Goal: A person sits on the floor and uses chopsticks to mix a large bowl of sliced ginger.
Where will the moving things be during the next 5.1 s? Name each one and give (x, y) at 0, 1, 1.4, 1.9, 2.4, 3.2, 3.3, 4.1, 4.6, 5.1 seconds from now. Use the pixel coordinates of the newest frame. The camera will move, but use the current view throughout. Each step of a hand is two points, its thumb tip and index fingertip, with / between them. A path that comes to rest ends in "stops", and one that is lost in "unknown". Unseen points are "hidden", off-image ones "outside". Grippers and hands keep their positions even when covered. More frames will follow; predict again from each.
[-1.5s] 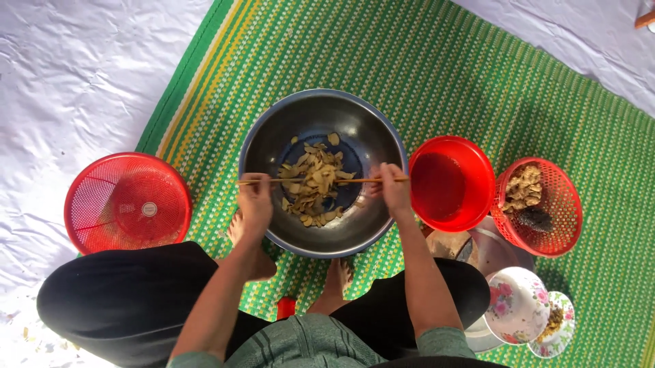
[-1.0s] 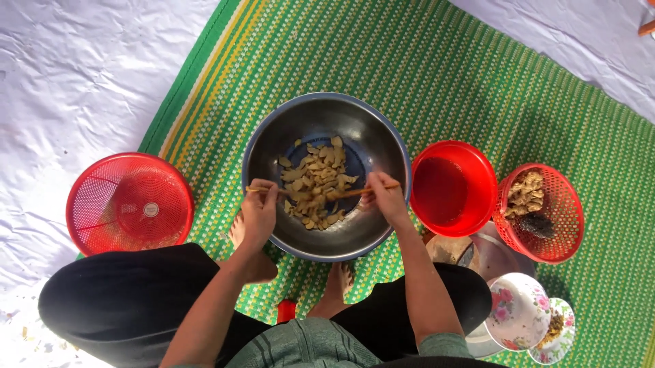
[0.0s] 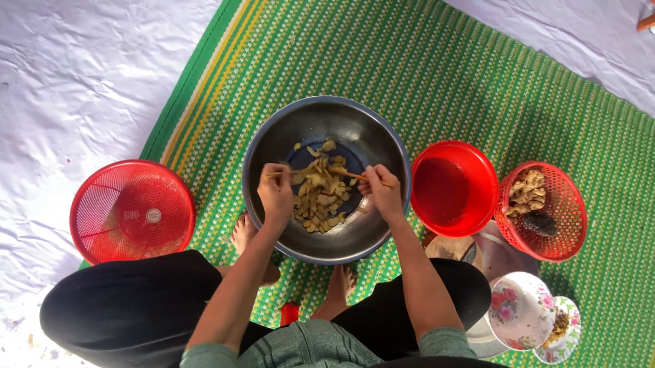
wooden chopstick: (287, 173) (286, 184) (278, 178) (278, 194) (280, 185) (284, 209) (284, 205) (305, 208) (302, 201) (261, 201)
wooden chopstick: (362, 178) (367, 182) (368, 176) (369, 190) (369, 186) (368, 206) (366, 202) (396, 191) (390, 181) (382, 186)
pile of sliced ginger: (320, 189) (320, 190) (322, 191) (321, 191) (320, 192) (321, 187) (321, 188) (321, 177) (318, 174) (315, 179)
left hand: (283, 169)/(288, 175) (285, 181)/(287, 183) (278, 175)/(281, 176) (280, 188)/(282, 191) (279, 183)/(281, 183) (285, 203)/(288, 206) (287, 202)/(289, 204) (309, 204)/(311, 207) (309, 198)/(312, 202) (256, 198)/(257, 198)
right hand: (372, 168)/(366, 177) (380, 168)/(374, 180) (378, 168)/(374, 179) (378, 174)/(374, 185) (384, 170)/(380, 181) (379, 182)/(379, 195) (369, 183)/(368, 196) (402, 174)/(400, 187) (404, 167)/(399, 180) (396, 167)/(391, 182)

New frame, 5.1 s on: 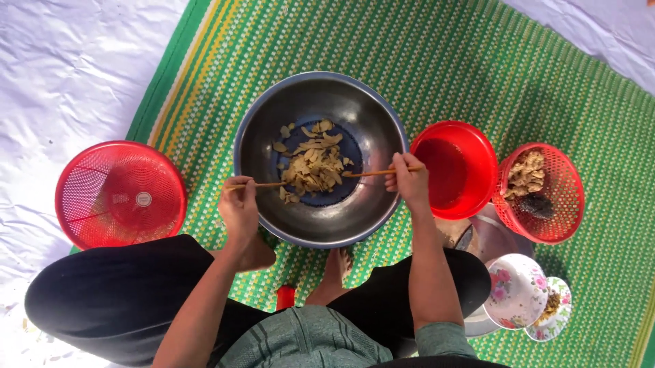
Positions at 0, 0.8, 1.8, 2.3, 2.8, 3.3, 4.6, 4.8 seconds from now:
wooden chopstick: (258, 185) (274, 166) (268, 153) (273, 159) (278, 161) (276, 159) (287, 157) (260, 170)
wooden chopstick: (382, 173) (367, 168) (369, 156) (375, 163) (377, 160) (378, 160) (363, 167) (388, 170)
left hand: (253, 181)/(254, 182) (270, 163)/(271, 163) (269, 152)/(269, 155) (273, 156)/(275, 157) (279, 160)/(280, 161) (278, 157)/(281, 158) (282, 155)/(284, 157) (260, 168)/(260, 165)
right hand: (397, 154)/(391, 169) (382, 152)/(376, 165) (378, 147)/(373, 156) (388, 149)/(383, 162) (391, 146)/(384, 160) (391, 147)/(383, 161) (375, 154)/(371, 167) (397, 152)/(393, 168)

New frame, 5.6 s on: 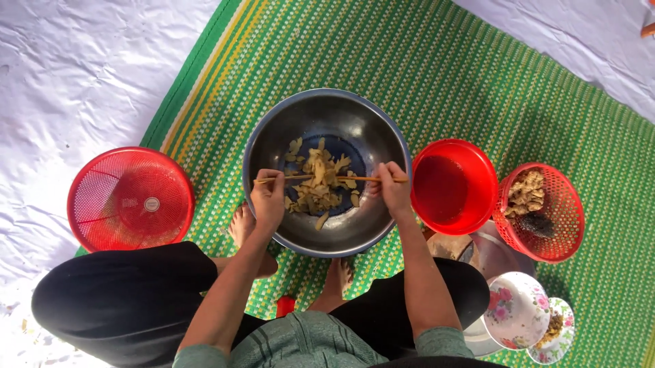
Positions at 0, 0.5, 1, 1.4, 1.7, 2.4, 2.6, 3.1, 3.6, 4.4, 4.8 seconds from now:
wooden chopstick: (283, 179) (274, 195) (270, 190) (271, 188) (264, 197) (275, 178) (270, 176) (281, 175) (286, 165) (273, 166) (285, 176)
wooden chopstick: (369, 179) (365, 191) (363, 186) (359, 185) (362, 187) (375, 178) (386, 177) (377, 178) (365, 175) (385, 174) (375, 178)
left hand: (280, 177)/(282, 177) (274, 188)/(276, 191) (268, 190)/(271, 190) (271, 187)/(271, 187) (269, 195)/(269, 194) (277, 176)/(278, 177) (270, 174)/(270, 174) (285, 171)/(286, 174) (288, 162)/(290, 164) (274, 167)/(277, 167) (285, 176)/(285, 177)
right hand: (384, 164)/(379, 177) (374, 173)/(372, 185) (373, 170)/(371, 182) (369, 170)/(367, 182) (364, 173)/(363, 184) (390, 163)/(385, 176) (401, 162)/(395, 176) (392, 164)/(386, 176) (371, 163)/(365, 172) (402, 159)/(394, 173) (389, 162)/(383, 176)

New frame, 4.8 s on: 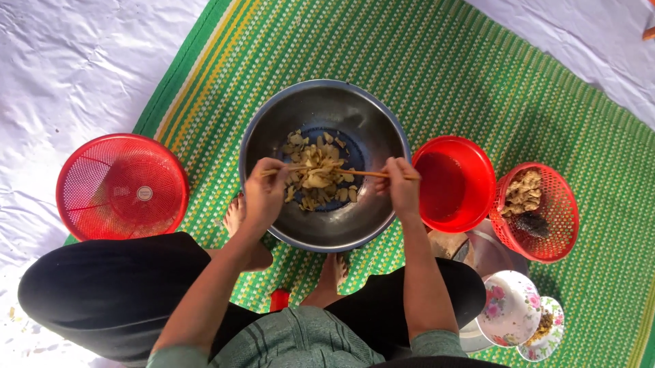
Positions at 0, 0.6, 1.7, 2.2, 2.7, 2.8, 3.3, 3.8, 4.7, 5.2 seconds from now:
wooden chopstick: (286, 170) (272, 173) (265, 175) (269, 175) (278, 171) (273, 170) (268, 176) (273, 174) (291, 181) (302, 171)
wooden chopstick: (377, 175) (378, 174) (388, 172) (376, 178) (371, 177) (377, 175) (374, 176) (372, 177) (359, 172) (380, 169)
pile of sliced ginger: (318, 170) (314, 173) (315, 179) (319, 179) (317, 177) (317, 176) (317, 173) (320, 172) (330, 172) (341, 168)
left hand: (286, 170)/(286, 171) (275, 171)/(277, 172) (268, 174)/(269, 174) (270, 171)/(271, 170) (279, 167)/(281, 168) (272, 167)/(273, 168) (264, 173)/(265, 172) (273, 169)/(274, 170) (291, 180)/(293, 182) (302, 170)/(304, 174)
right hand: (391, 158)/(384, 173) (392, 158)/(387, 172) (404, 157)/(397, 171) (389, 159)/(383, 173) (385, 160)/(379, 174) (395, 158)/(390, 173) (395, 156)/(389, 172) (387, 157)/(382, 172) (363, 158)/(365, 171) (385, 155)/(383, 168)

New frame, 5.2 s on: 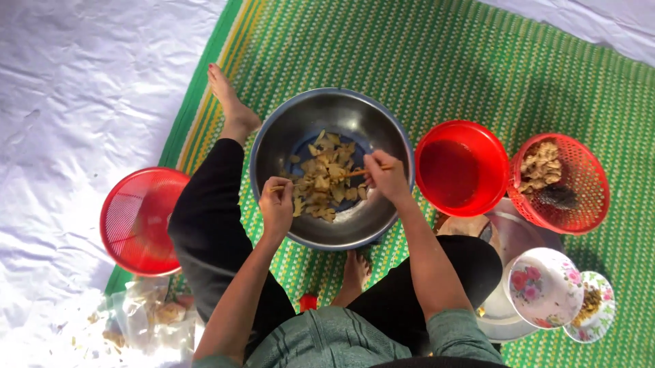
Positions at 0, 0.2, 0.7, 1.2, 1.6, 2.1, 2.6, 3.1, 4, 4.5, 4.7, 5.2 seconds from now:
wooden chopstick: (289, 186) (276, 177) (271, 190) (291, 149) (284, 165) (285, 191) (283, 193) (287, 184) (282, 191) (272, 184) (269, 209) (264, 191)
wooden chopstick: (365, 172) (371, 154) (375, 181) (372, 171) (361, 166) (366, 201) (368, 203) (364, 197) (362, 203) (355, 204) (365, 220) (389, 207)
pile of sliced ginger: (326, 177) (323, 179) (319, 183) (319, 183) (319, 190) (319, 190) (323, 187) (323, 187) (320, 184) (317, 183) (319, 181) (318, 177)
left hand: (288, 185)/(291, 188) (276, 175)/(278, 177) (269, 187)/(271, 189) (291, 147)/(293, 150) (286, 164)/(288, 166) (288, 192)/(289, 191) (280, 189)/(282, 191) (284, 181)/(286, 182) (278, 187)/(280, 189) (271, 184)/(272, 184) (267, 204)/(269, 206) (260, 188)/(261, 189)
right hand: (368, 158)/(368, 171) (380, 148)/(378, 159) (388, 166)/(385, 179) (381, 164)/(376, 174) (369, 166)/(367, 171) (375, 195)/(371, 202) (381, 191)/(374, 202) (378, 188)/(370, 198) (376, 194)/(369, 204) (357, 191)/(350, 202) (380, 204)/(372, 219) (403, 195)/(395, 207)

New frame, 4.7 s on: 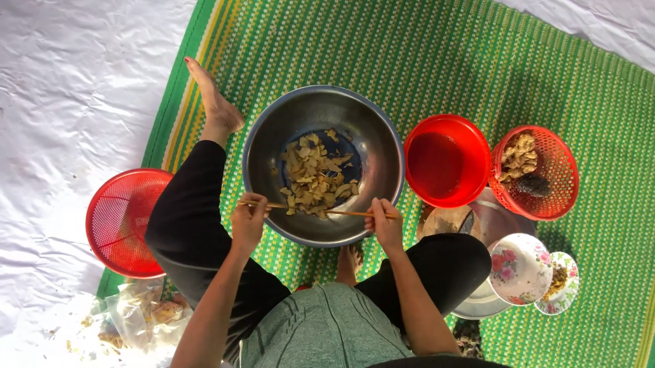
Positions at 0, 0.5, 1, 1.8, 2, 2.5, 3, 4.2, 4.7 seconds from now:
wooden chopstick: (266, 204) (260, 186) (268, 171) (251, 188) (253, 185) (275, 190) (273, 189) (278, 180) (271, 186)
wooden chopstick: (361, 214) (385, 200) (370, 189) (351, 201) (338, 209) (346, 194) (361, 194) (335, 199) (355, 210)
left hand: (264, 199)/(266, 201) (256, 184)/(258, 184) (265, 172)/(267, 172) (247, 189)/(247, 190) (248, 184)/(248, 186) (271, 188)/(271, 190) (274, 187)/(274, 189) (283, 174)/(284, 179) (271, 180)/(271, 183)
right hand: (376, 198)/(369, 212) (398, 188)/(390, 200) (386, 181)/(378, 192) (358, 190)/(354, 200) (337, 198)/(337, 209) (352, 184)/(351, 196) (364, 183)/(361, 195) (332, 192)/(332, 203) (366, 198)/(357, 209)

